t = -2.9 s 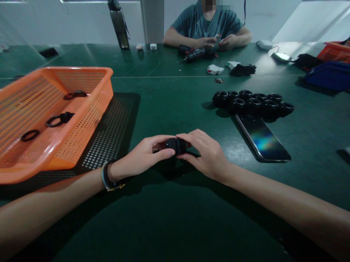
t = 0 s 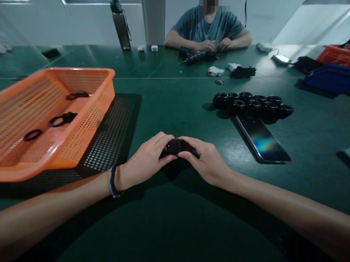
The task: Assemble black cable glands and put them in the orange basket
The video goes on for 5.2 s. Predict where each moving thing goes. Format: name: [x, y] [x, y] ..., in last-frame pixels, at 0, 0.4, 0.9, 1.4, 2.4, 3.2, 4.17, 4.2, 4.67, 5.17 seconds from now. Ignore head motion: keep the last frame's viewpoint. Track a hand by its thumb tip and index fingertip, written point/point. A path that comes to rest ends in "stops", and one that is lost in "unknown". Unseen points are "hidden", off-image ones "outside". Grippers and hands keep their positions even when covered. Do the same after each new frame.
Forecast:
black cable gland: [176, 147] [176, 147] [177, 148] [176, 148] [177, 147] [178, 146] [190, 129] [193, 127] [226, 107] [225, 107]
left hand: [176, 155]/[176, 146] [178, 155]/[175, 147] [179, 154]/[180, 148] [179, 155]/[177, 146] [178, 150]/[179, 150] [181, 153]/[179, 145] [173, 148]/[176, 138] [173, 149]/[177, 138] [175, 155]/[181, 146] [173, 155]/[181, 149]
right hand: [177, 151]/[173, 144] [178, 157]/[172, 141] [179, 159]/[175, 144] [177, 150]/[174, 144] [180, 157]/[174, 141] [180, 149]/[175, 143] [189, 134]/[185, 126] [191, 131]/[188, 123] [217, 106]/[218, 108] [185, 135]/[182, 119]

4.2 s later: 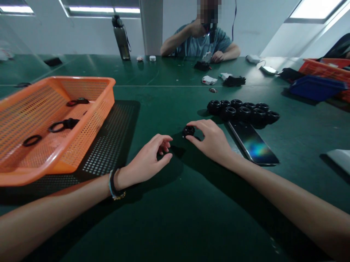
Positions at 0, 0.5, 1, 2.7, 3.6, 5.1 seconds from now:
black cable gland: [189, 132] [219, 113] stops
black threaded gland body: [70, 124] [70, 124] [70, 124] hidden hidden [174, 154]
left hand: [171, 153]/[174, 143] [172, 159]/[178, 150] [171, 159]/[178, 153] unknown
right hand: [187, 136]/[185, 128] [211, 112]/[213, 114] [182, 140]/[179, 124] [171, 160]/[165, 145] [172, 160]/[166, 145] [171, 170]/[166, 149]

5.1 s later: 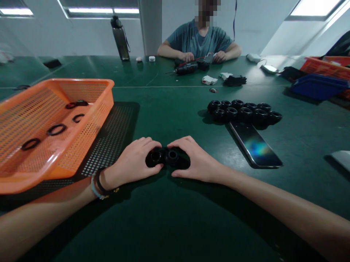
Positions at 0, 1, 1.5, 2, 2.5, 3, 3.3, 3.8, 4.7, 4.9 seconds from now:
black domed gland cap nut: [155, 156] [161, 151] [163, 152] [164, 153] [165, 151] [165, 152] stops
left hand: [159, 163]/[160, 151] [165, 159]/[165, 146] [166, 161]/[167, 148] [168, 162]/[168, 148] [169, 158]/[168, 146] [168, 159]/[171, 146] [169, 160]/[171, 147] stops
right hand: [172, 173]/[166, 151] [179, 158]/[174, 143] [178, 158]/[177, 149] [176, 159]/[175, 150] [176, 157]/[175, 148] [179, 159]/[175, 149] stops

